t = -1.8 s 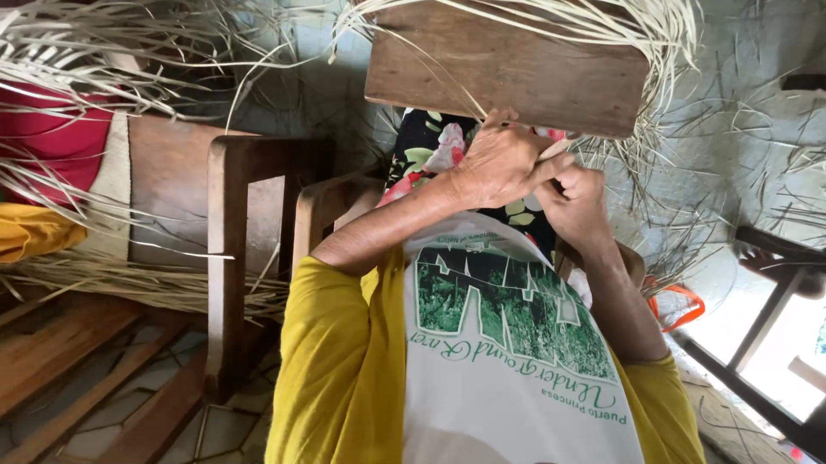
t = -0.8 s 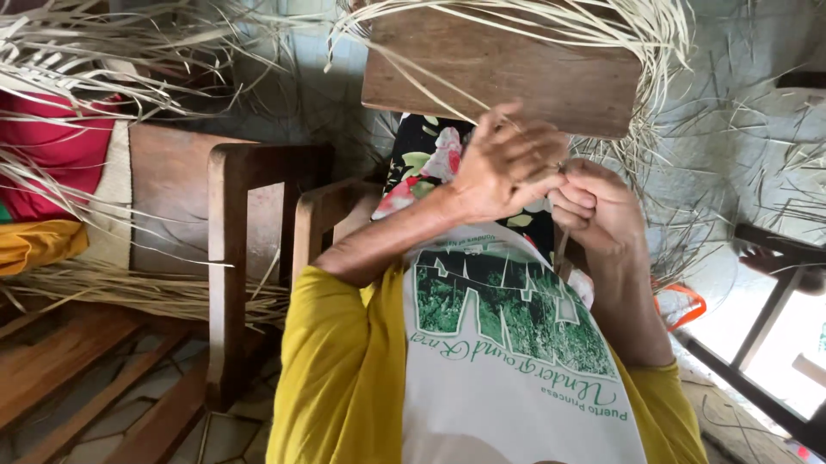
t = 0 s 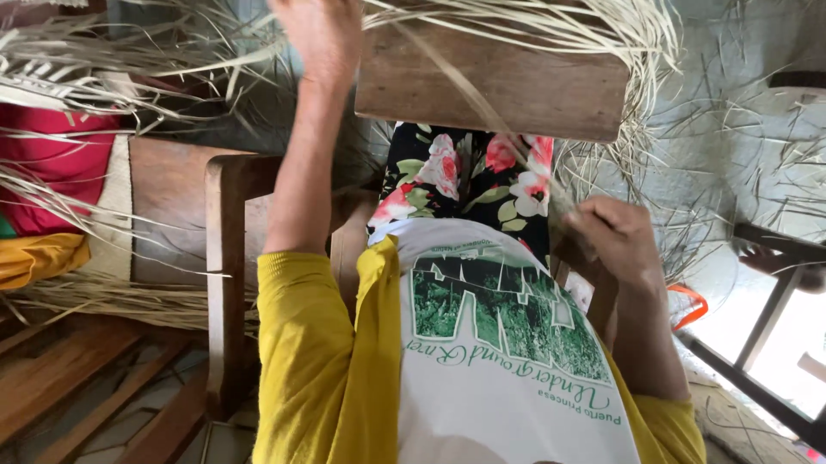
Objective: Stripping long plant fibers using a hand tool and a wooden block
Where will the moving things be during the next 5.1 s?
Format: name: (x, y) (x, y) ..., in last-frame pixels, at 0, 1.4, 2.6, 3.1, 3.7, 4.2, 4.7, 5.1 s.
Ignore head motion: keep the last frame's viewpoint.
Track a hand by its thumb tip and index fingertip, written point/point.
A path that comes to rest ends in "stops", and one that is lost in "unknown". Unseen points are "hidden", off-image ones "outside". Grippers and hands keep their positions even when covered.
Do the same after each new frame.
flat wooden scraping tool: hidden (471, 75) (410, 33) (524, 154) (455, 67) (479, 86) (521, 161) (529, 164)
long pale plant fiber strips: (497, 122) (543, 115) (494, 129) (439, 118) (496, 163) (497, 170) (470, 96) (454, 110)
right hand: (569, 217)/(566, 231) (612, 166)/(647, 127) (580, 221)/(579, 241) (545, 179)/(553, 191) (531, 203)/(526, 210) (527, 215)/(526, 226) (558, 181)/(548, 188) (550, 175)/(556, 187)

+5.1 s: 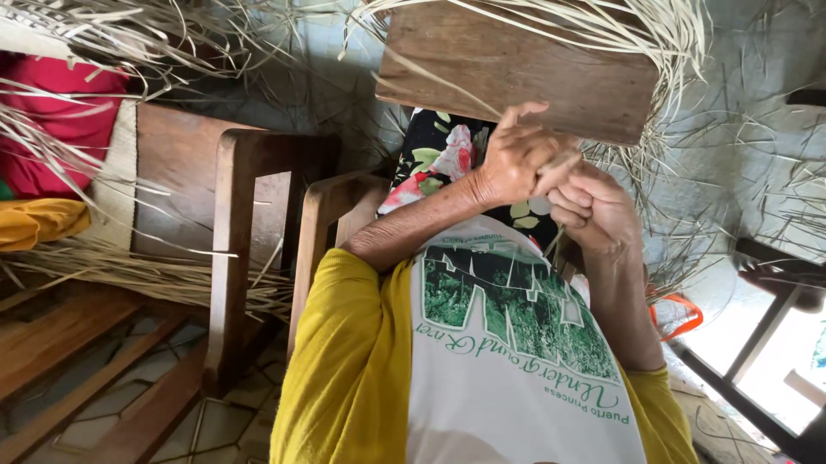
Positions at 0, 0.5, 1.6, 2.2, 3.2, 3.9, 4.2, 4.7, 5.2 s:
flat wooden scraping tool: (549, 161) hidden (539, 123) (498, 54) (505, 103) (557, 161) (458, 37) (507, 169) (379, 102)
long pale plant fiber strips: (478, 101) (506, 142) (452, 96) (512, 148) (532, 155) (474, 122) (509, 160) (486, 85) (539, 90)
right hand: (570, 173)/(575, 186) (550, 216)/(551, 225) (533, 165)/(538, 158) (538, 193)/(529, 203) (545, 186)/(534, 199) (538, 195)/(532, 206) (561, 228)/(550, 235) (528, 172)/(524, 186) (573, 173)/(564, 186)

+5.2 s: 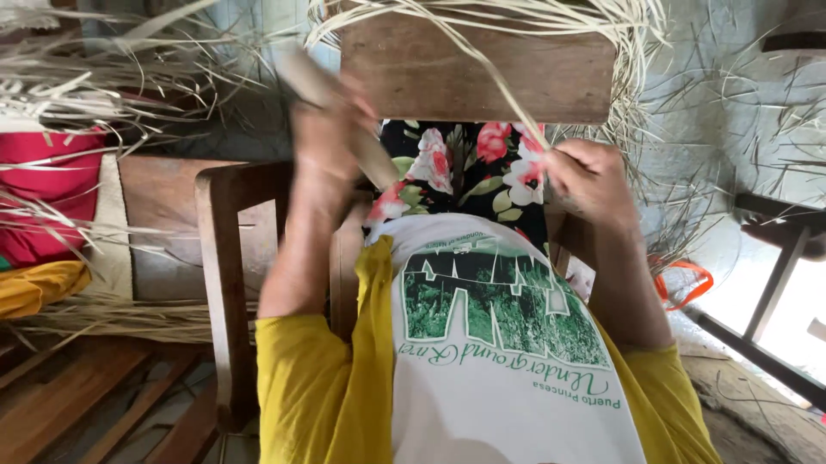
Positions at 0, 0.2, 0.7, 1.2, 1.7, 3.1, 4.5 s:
flat wooden scraping tool: (338, 116) (437, 156) (414, 149) (300, 76) (335, 123) (412, 41) (456, 91)
long pale plant fiber strips: (497, 80) (391, 79) (455, 109) (435, 119) (433, 108) (476, 133) (500, 161)
left hand: (350, 94)/(358, 98) (449, 132)/(465, 120) (442, 123)/(438, 135) (306, 33)/(315, 40) (340, 95)/(361, 104) (434, 35)/(432, 41) (473, 99)/(457, 103)
right hand: (544, 157)/(537, 172) (479, 162)/(475, 167) (485, 152)/(490, 171) (513, 170)/(510, 183) (512, 143)/(509, 155) (565, 194)/(555, 210) (566, 144)/(573, 134)

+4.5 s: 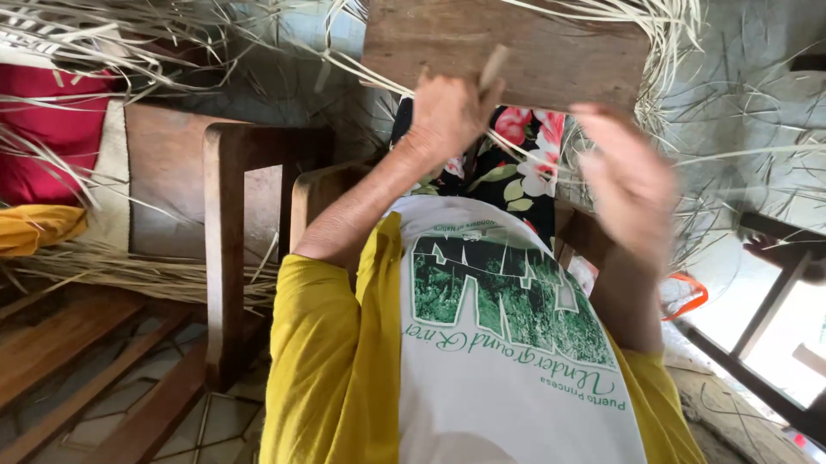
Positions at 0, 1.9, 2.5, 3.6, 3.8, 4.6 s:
flat wooden scraping tool: (488, 75) hidden (486, 59) (470, 34) (415, 8) (399, 21)
long pale plant fiber strips: (523, 152) (498, 132) (515, 157) (507, 142) (509, 140) (503, 136)
left hand: (504, 85)/(487, 87) (370, 7)/(376, 9) (466, 77)/(495, 31) (472, 44)/(471, 31) outside/(417, 30) (405, 1)/(403, 30)
right hand: (596, 139)/(605, 129) (557, 204)/(555, 218) (549, 200)/(545, 216) (545, 190)/(541, 210) (595, 225)/(583, 226) (567, 221)/(562, 237)

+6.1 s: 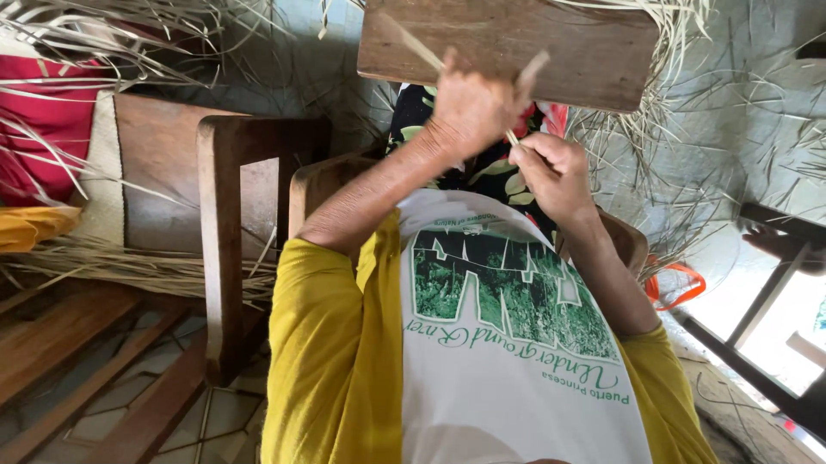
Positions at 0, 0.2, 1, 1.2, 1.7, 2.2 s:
flat wooden scraping tool: (523, 80) (455, 13) (402, 23) (383, 30) (360, 94) (471, 130)
long pale plant fiber strips: (511, 137) (500, 123) (505, 126) (508, 102) (527, 147) (506, 152)
left hand: (525, 80)/(544, 47) (469, 1)/(447, 43) (417, 4)/(401, 12) (394, 14)/(414, 30) (409, 126)/(412, 114) (494, 142)/(499, 150)
right hand: (516, 151)/(512, 167) (533, 177)/(530, 194) (561, 190)/(554, 177) (618, 176)/(616, 169) (729, 141)/(728, 158) (538, 163)/(529, 166)

